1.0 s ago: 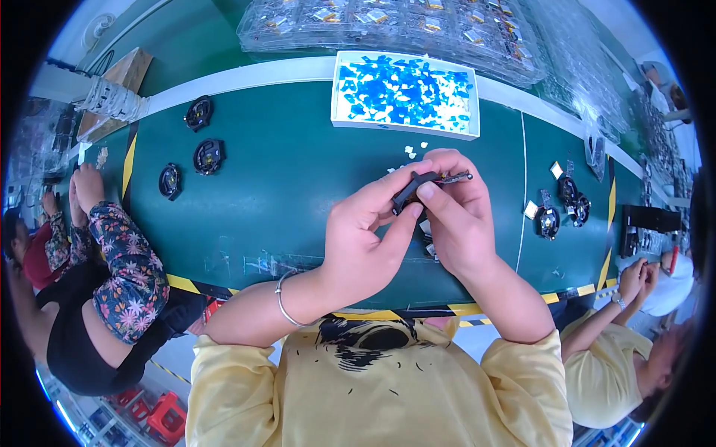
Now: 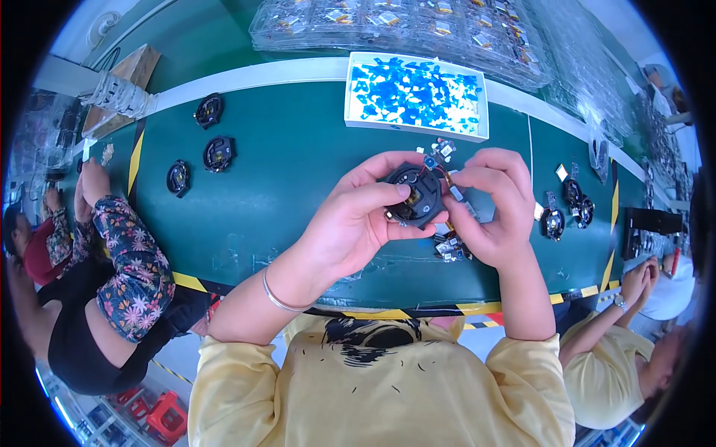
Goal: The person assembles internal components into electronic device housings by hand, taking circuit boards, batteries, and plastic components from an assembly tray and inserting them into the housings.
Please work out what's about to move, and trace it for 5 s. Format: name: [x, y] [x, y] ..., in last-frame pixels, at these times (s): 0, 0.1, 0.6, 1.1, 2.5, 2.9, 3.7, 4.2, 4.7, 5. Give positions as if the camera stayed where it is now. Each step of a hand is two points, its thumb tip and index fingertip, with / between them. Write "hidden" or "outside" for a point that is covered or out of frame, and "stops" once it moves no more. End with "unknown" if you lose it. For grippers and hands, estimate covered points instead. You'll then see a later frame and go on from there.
black round housing with circuit board and battery: [415, 194] [416, 203] [398, 208] [402, 206] [392, 212] [407, 205] [419, 203] [423, 192] [521, 172] [585, 184]
black round housing: hidden hidden hidden [156, 189] [156, 189] [156, 189] [156, 189] [156, 189] [156, 189] [188, 176]
left hand: [405, 186]/[424, 157] [407, 189]/[422, 165] [413, 182]/[413, 179] [414, 181]/[419, 174] [411, 174]/[413, 179] [410, 196]/[425, 176] [423, 216]/[425, 179] [420, 206]/[437, 165] [332, 134]/[317, 98] [201, 125]/[174, 116]
right hand: [459, 200]/[461, 180] [459, 199]/[462, 184] [432, 198]/[430, 188] [438, 196]/[435, 190] [428, 203]/[429, 192] [450, 193]/[453, 183] [439, 197]/[444, 191] [438, 189]/[433, 178] [529, 164]/[526, 146] [583, 167]/[590, 160]

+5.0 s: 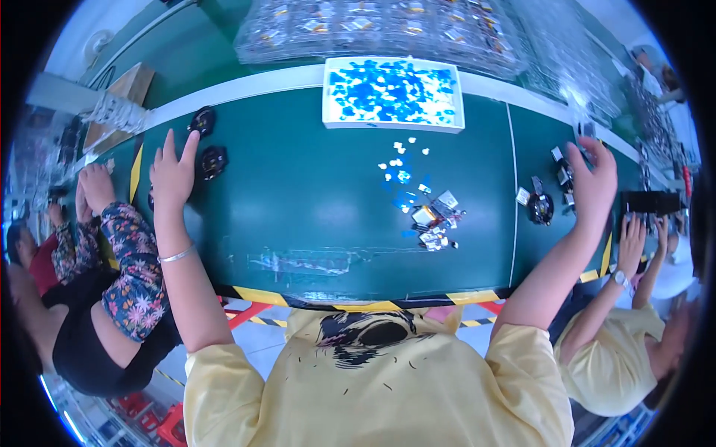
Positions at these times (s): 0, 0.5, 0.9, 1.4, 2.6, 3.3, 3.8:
black round housing: [202, 121] [297, 142] [316, 156] stops
black round housing: [213, 162] [305, 179] [318, 197] stops
black round housing: [188, 181] [242, 161] [267, 162] stops
small circuit board with battery: [436, 210] [436, 213] [422, 199] [402, 191] [382, 163] [407, 214] [417, 214]
left hand: [199, 135]/[173, 128] [330, 173]/[320, 129] [412, 201]/[415, 191] [392, 174]/[396, 173] [367, 149]/[373, 147] [405, 198]/[409, 198] [414, 206]/[420, 205]
right hand: [568, 151]/[574, 144] [460, 215]/[455, 208] [445, 190]/[441, 180] [415, 231]/[414, 215] [428, 183]/[422, 166] [552, 75]/[535, 83] [569, 76]/[541, 74]

